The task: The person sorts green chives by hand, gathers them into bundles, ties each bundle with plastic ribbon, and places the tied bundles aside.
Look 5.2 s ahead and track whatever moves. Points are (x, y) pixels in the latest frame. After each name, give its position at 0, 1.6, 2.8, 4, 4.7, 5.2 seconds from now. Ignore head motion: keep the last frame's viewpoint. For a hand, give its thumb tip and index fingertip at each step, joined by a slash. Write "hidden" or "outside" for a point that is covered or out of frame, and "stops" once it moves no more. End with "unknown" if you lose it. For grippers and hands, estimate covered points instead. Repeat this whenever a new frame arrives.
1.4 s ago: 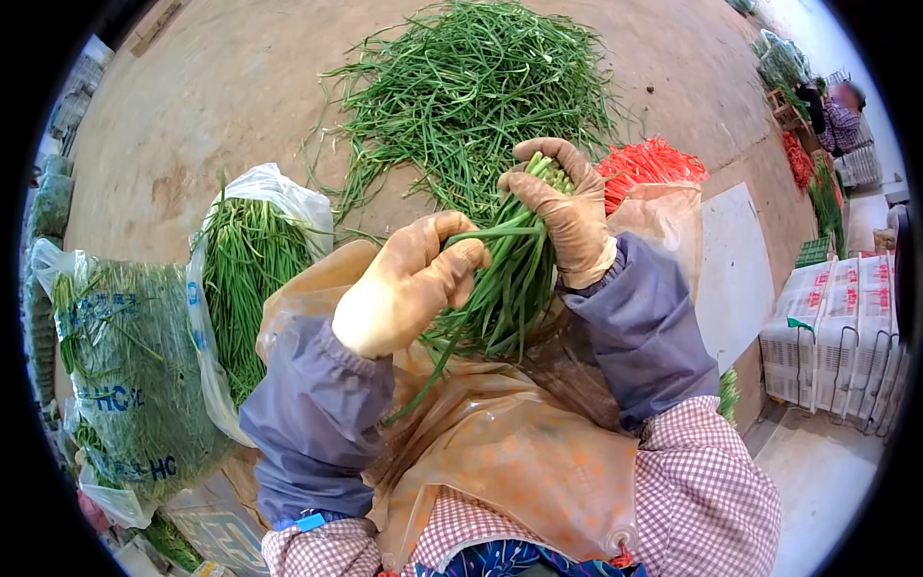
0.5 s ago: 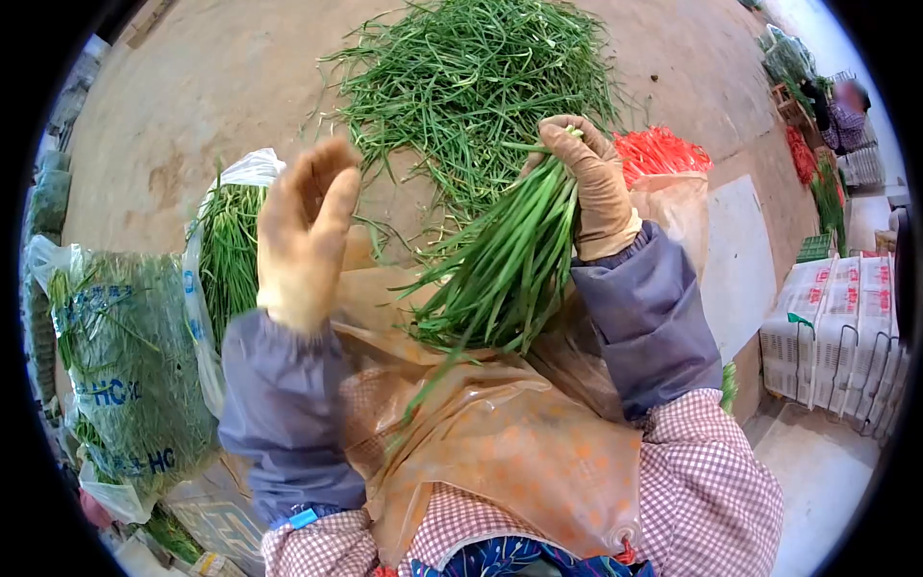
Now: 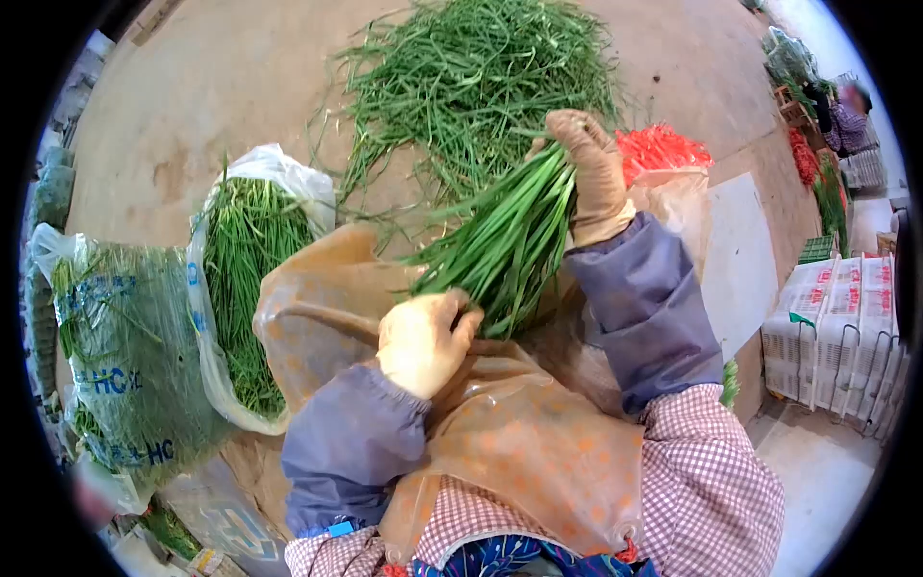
bunch of green chives: (512, 234) (463, 199) (403, 245) (375, 159) (353, 79) (332, 104)
left hand: (483, 315)/(460, 307) (447, 353)/(504, 293) (400, 449)/(412, 413) (357, 280)/(375, 265) (340, 182)/(353, 171) (313, 199)/(339, 191)
right hand: (551, 121)/(553, 120) (506, 342)/(472, 378) (385, 429)/(343, 440) (689, 268)/(699, 223) (623, 190)/(623, 186) (629, 163)/(633, 166)

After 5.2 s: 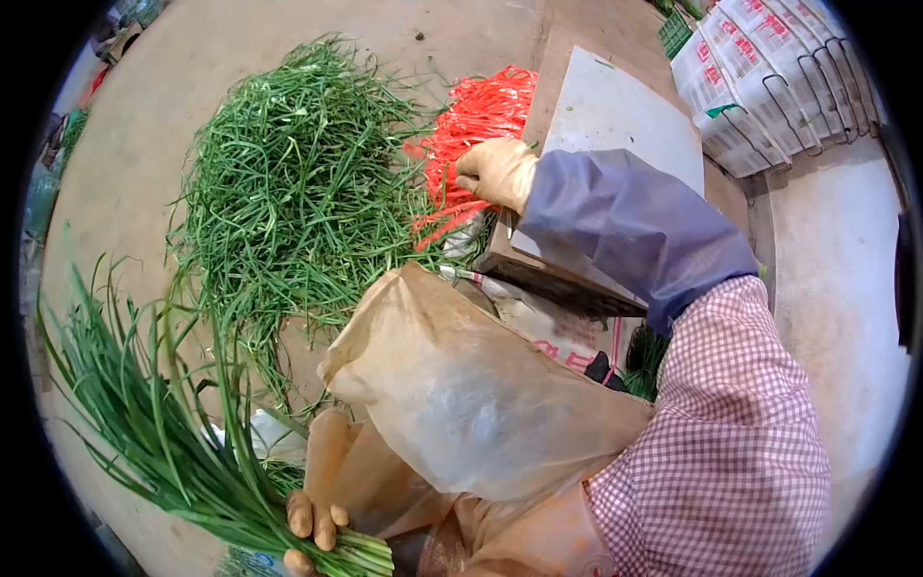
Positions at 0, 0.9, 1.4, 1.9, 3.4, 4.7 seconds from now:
bunch of green chives: (202, 469) (583, 268) (745, 270) (780, 243) (662, 222) hidden
red plastic ribbon: (450, 219) (772, 224) (772, 224) (772, 224) hidden hidden
left hand: (279, 546)/(282, 515) (659, 424)/(620, 361) (795, 309)/(784, 304) (790, 150)/(781, 181) (704, 386)/(731, 334) (269, 523)/(245, 522)
right hand: (458, 180)/(465, 174) (705, 402)/(739, 418) (761, 305)/(757, 260) (814, 232)/(802, 176) (636, 187)/(630, 131) (277, 500)/(280, 498)

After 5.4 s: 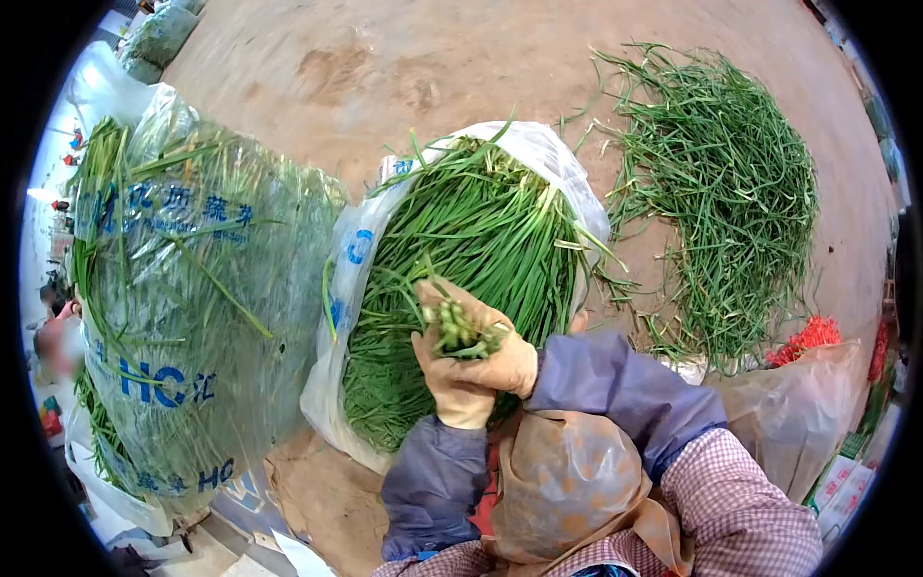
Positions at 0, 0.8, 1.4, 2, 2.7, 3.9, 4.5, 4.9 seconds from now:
bunch of green chives: (450, 335) outside (747, 551) (667, 525) (659, 535) (667, 537) (668, 529) (689, 517)

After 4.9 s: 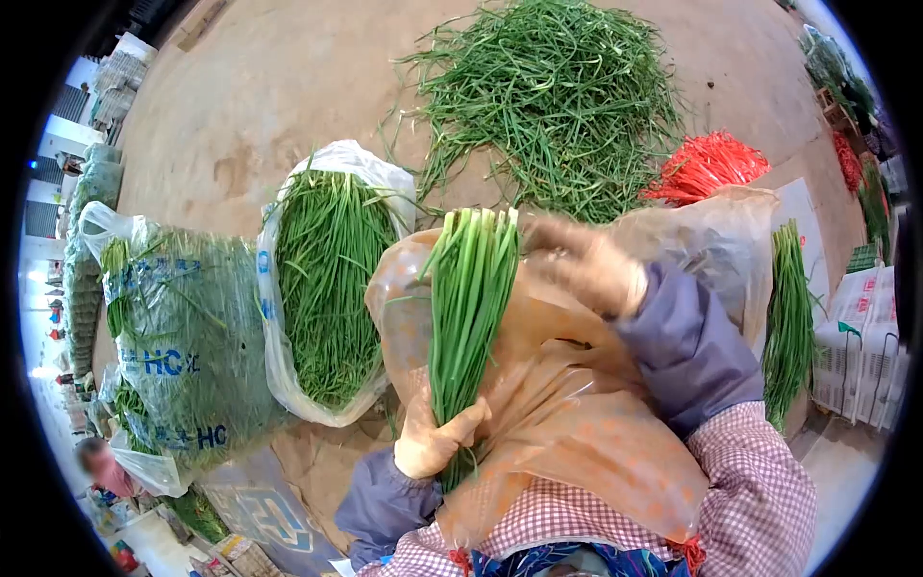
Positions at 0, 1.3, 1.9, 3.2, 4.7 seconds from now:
bunch of green chives: (466, 325) (469, 309) (475, 307) (451, 332) (491, 309)
left hand: (484, 409)/(475, 379) (431, 394)/(409, 313) (433, 389)/(408, 310) (404, 386)/(398, 306) (414, 382)/(405, 323)
right hand: (533, 267)/(518, 233) (629, 212)/(625, 181) (593, 221)/(594, 187) (490, 299)/(488, 278) (651, 140)/(648, 140)

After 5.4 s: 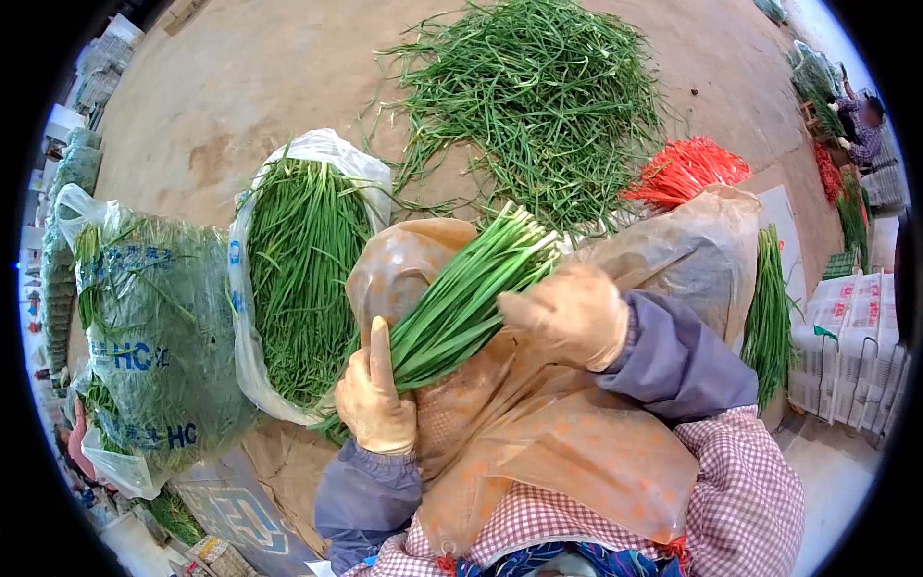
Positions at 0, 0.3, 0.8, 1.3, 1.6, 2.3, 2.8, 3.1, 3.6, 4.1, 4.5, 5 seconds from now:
bunch of green chives: (454, 310) (451, 307) (523, 257) (609, 264) (608, 280) (618, 288) (600, 299) (617, 323) (641, 339) (823, 342) (783, 313) (773, 280)
left hand: (390, 385)/(376, 318) (390, 382)/(371, 318) (473, 324)/(501, 259) (420, 390)/(423, 347) (406, 337)/(405, 313) (501, 348)/(503, 340) (502, 385)/(479, 321) (514, 377)/(499, 364) (518, 410)/(477, 349) (601, 393)/(594, 395) (651, 352)/(637, 335) (334, 255)/(334, 236)
right hand: (525, 308)/(515, 292) (614, 214)/(630, 170) (578, 196)/(519, 174) (733, 170)/(709, 135) (730, 183)/(705, 146) (735, 189)/(711, 158) (723, 191)/(694, 161) (745, 219)/(720, 184) (759, 241)/(731, 204) (871, 292)/(860, 269) (790, 282)/(812, 265) (778, 197)/(785, 168)

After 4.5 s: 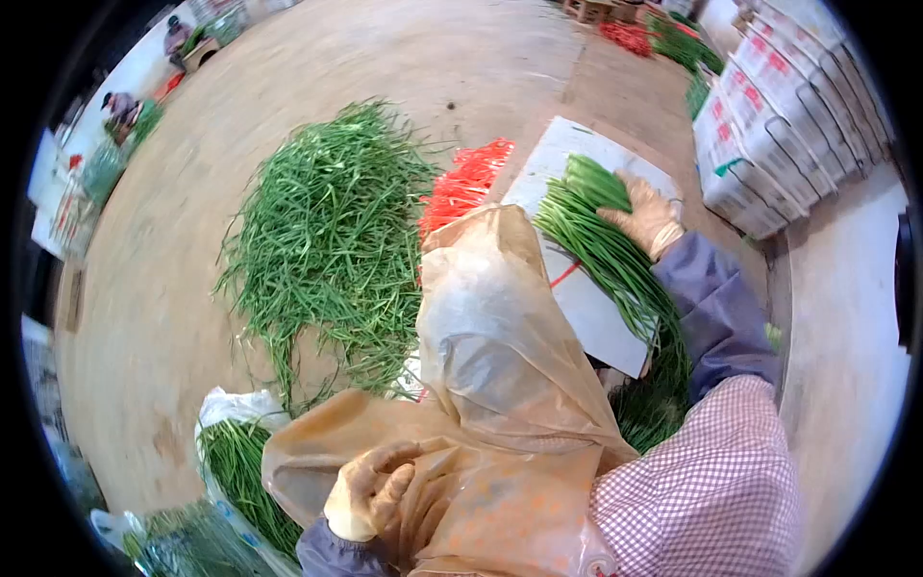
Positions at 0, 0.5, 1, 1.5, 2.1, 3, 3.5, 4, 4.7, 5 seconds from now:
bunch of green chives: (635, 238) (588, 246) stops
bunch of green chives: hidden hidden hidden hidden (247, 444) (240, 455) (263, 461) (260, 464) (168, 403) (221, 544)
left hand: (410, 469)/(409, 454) (238, 498)/(234, 487) (247, 441)/(218, 448) (255, 438)/(224, 438) (248, 440)/(217, 437) (265, 459)/(230, 448) (234, 455)/(222, 448) (247, 458)/(246, 449) (135, 494)/(130, 462) (205, 536)/(220, 467)
right hand: (609, 211)/(620, 169) (459, 209)/(454, 164) (232, 424)/(231, 414) (255, 384)/(259, 388) (256, 409)/(260, 408) (235, 453)/(236, 427) (256, 445)/(256, 428) (250, 442)/(251, 433) (146, 356)/(142, 341) (157, 452)/(143, 439)

